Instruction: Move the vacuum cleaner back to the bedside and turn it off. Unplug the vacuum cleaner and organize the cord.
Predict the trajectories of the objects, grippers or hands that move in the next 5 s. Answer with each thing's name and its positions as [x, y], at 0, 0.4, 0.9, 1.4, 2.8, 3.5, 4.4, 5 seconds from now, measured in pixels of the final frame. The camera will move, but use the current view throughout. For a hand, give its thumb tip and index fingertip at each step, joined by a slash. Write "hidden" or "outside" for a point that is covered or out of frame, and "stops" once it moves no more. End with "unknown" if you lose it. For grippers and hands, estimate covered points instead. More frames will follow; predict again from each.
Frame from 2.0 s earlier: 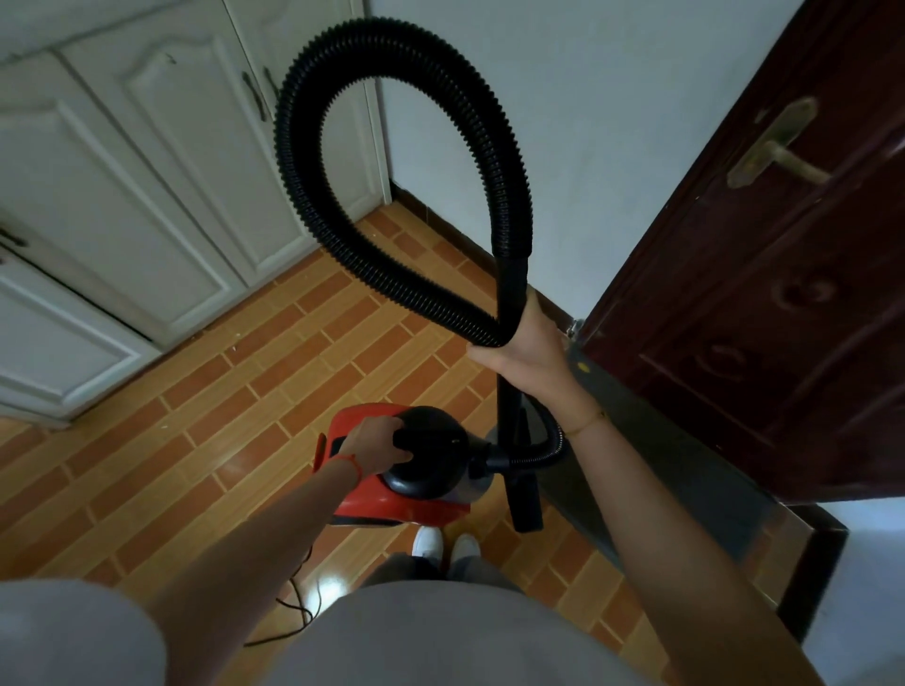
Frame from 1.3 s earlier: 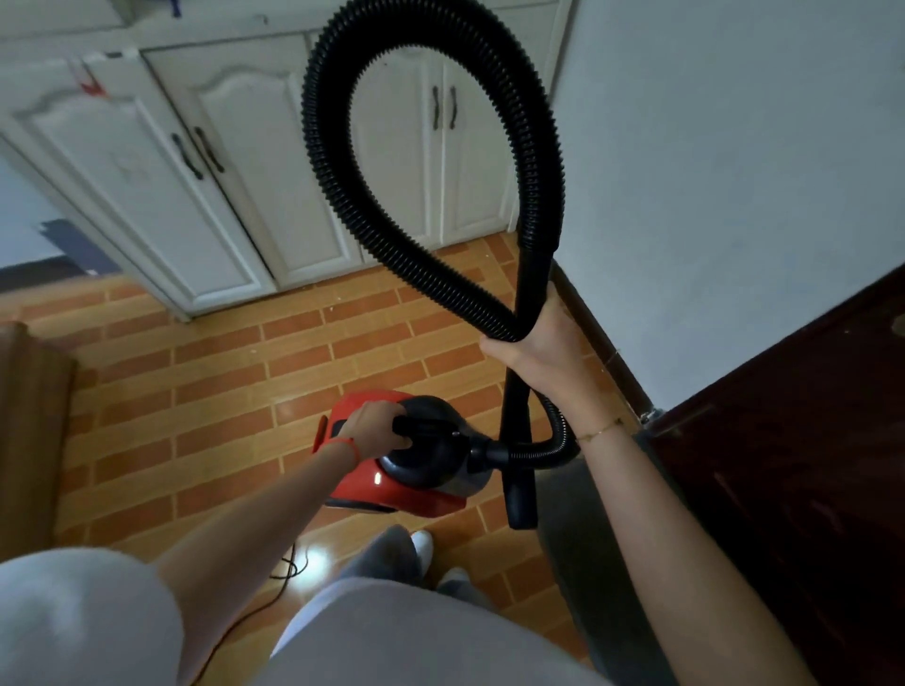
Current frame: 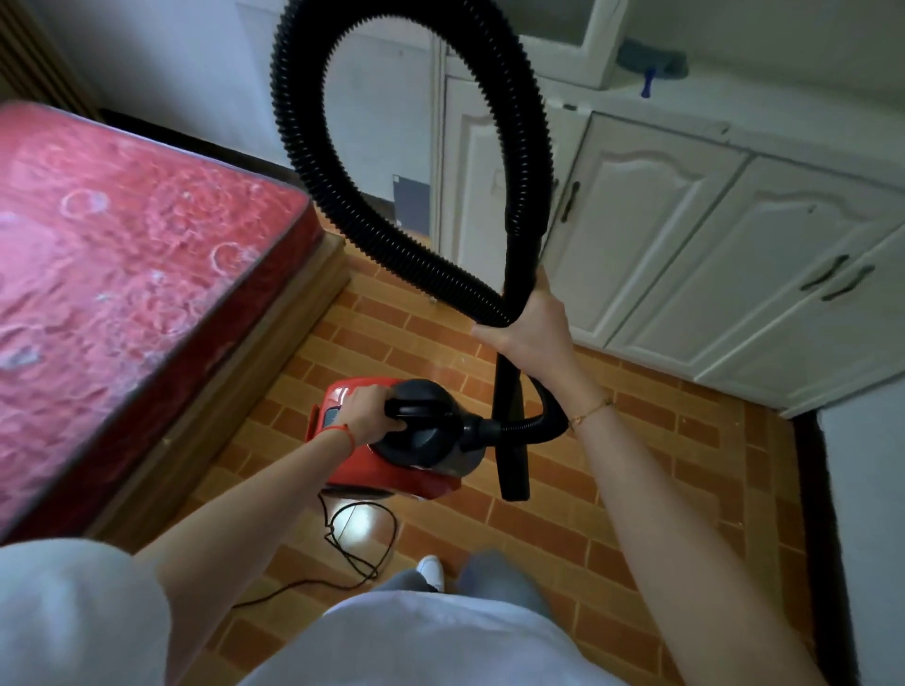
red and black vacuum cleaner with hose: [407, 436] [336, 383] [259, 329] [210, 326] [250, 393] stops
left hand: [402, 424]/[395, 410] [329, 372]/[321, 363] [251, 325]/[239, 321] [201, 319]/[191, 319] [247, 389]/[241, 389] [248, 396]/[242, 394] [166, 354]/[140, 349] [77, 320]/[29, 307]
right hand: [470, 325]/[505, 287] [362, 251]/[383, 209] [235, 181]/[238, 149] [150, 185]/[141, 154] [215, 331]/[214, 310] [215, 340]/[217, 320] [181, 315]/[169, 291] [132, 271]/[94, 244]

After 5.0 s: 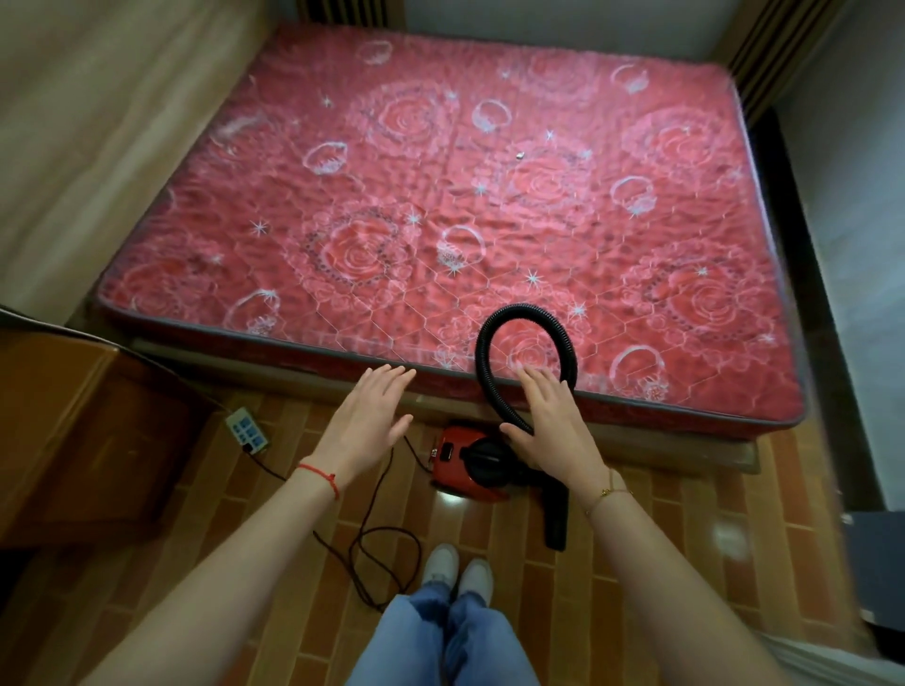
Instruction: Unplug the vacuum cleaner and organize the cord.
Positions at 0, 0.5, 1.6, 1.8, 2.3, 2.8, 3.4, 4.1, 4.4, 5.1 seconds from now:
black power cord with plug: [376, 559] [376, 559] [376, 559] [376, 559] [376, 559] [376, 559] [376, 559] [343, 539] [342, 535] [335, 521]
left hand: [413, 408]/[412, 358] [331, 464]/[317, 401] outside outside outside outside [118, 435]/[125, 407] [235, 452]/[233, 427] [242, 446]/[237, 424] [242, 440]/[237, 419]
right hand: [502, 419]/[520, 360] [461, 449]/[470, 376] [0, 558]/[25, 468] outside outside outside/[30, 334] [155, 432]/[176, 406] [233, 444]/[246, 439] [232, 439]/[245, 438] [231, 431]/[235, 435]

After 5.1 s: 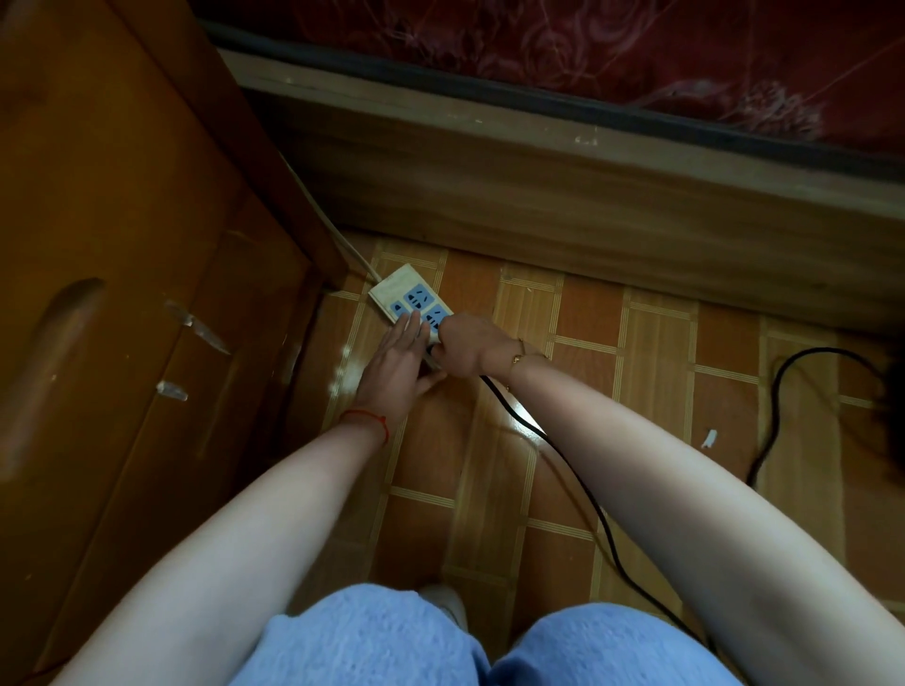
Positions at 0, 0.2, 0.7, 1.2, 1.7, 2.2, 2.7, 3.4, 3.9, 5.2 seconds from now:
black power cord with plug: [608, 535] [607, 531] [606, 519] [612, 532] [608, 513] [624, 511] [601, 528] [704, 624] [708, 629] [610, 582]
left hand: [442, 366]/[423, 314] [443, 366]/[422, 315] [444, 366]/[425, 315] [443, 367]/[424, 314] [442, 368]/[427, 317] [438, 367]/[417, 317] [471, 361]/[458, 320] [679, 447]/[677, 443] [790, 599]/[778, 596] [736, 583]/[745, 562]
right hand: [434, 344]/[450, 353] [435, 339]/[452, 353] [438, 342]/[448, 352] [433, 345]/[443, 340] [434, 343]/[441, 343] [467, 321]/[488, 334] [475, 312]/[502, 331] [777, 369]/[793, 387] outside [808, 624]/[820, 672]

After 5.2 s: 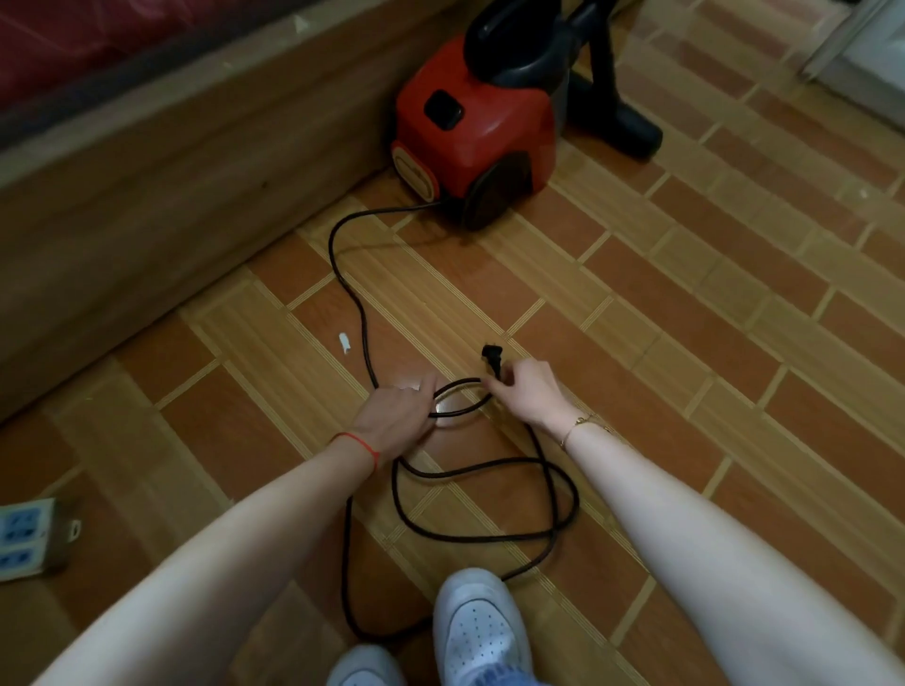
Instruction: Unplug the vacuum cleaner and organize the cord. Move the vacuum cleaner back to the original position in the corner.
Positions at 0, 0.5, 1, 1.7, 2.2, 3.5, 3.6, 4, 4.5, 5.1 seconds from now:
black power cord with plug: [460, 474] [362, 468] [324, 472] [28, 148] hidden outside outside outside outside [561, 46]
left hand: [436, 403]/[429, 383] [308, 407]/[293, 366] [272, 410]/[266, 408] outside unknown
right hand: [485, 375]/[511, 395] [395, 368]/[416, 377] [346, 366]/[373, 379] [316, 64]/[391, 160] unknown

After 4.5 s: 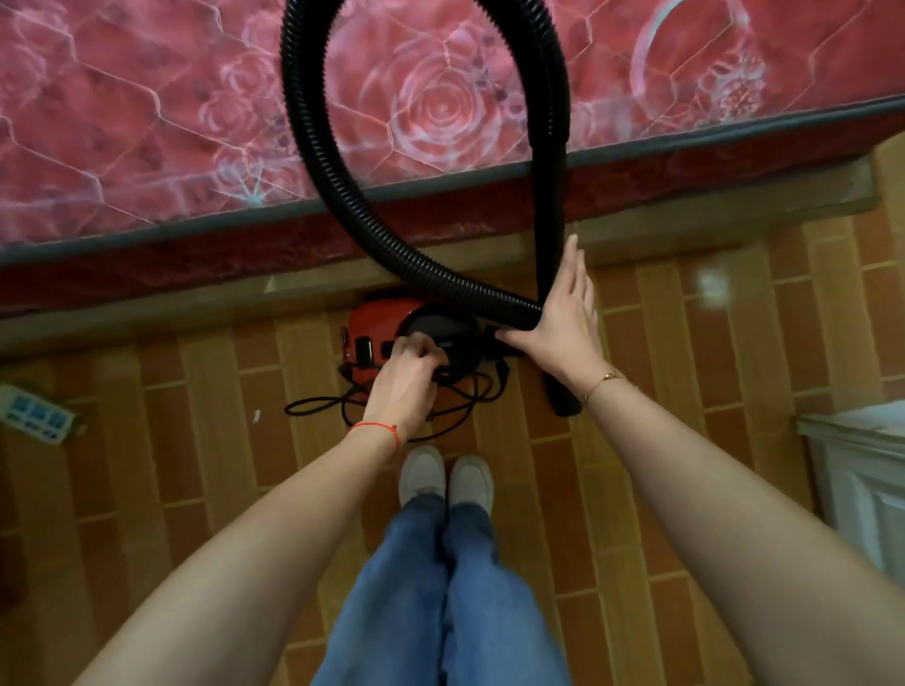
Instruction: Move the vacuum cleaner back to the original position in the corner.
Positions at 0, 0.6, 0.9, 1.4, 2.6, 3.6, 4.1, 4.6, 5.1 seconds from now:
red and black vacuum cleaner with hose: [421, 344] [420, 346] [419, 350] [418, 410] [738, 641] outside outside outside outside
black power cord with plug: [396, 403] [413, 403] [411, 403] [376, 529] hidden hidden outside outside outside
left hand: [424, 379]/[439, 356] [431, 359]/[430, 322] [422, 363]/[430, 325] [420, 434]/[438, 384] unknown
right hand: [497, 329]/[578, 236] [499, 293]/[546, 254] [520, 285]/[522, 260] [665, 271]/[672, 184] unknown

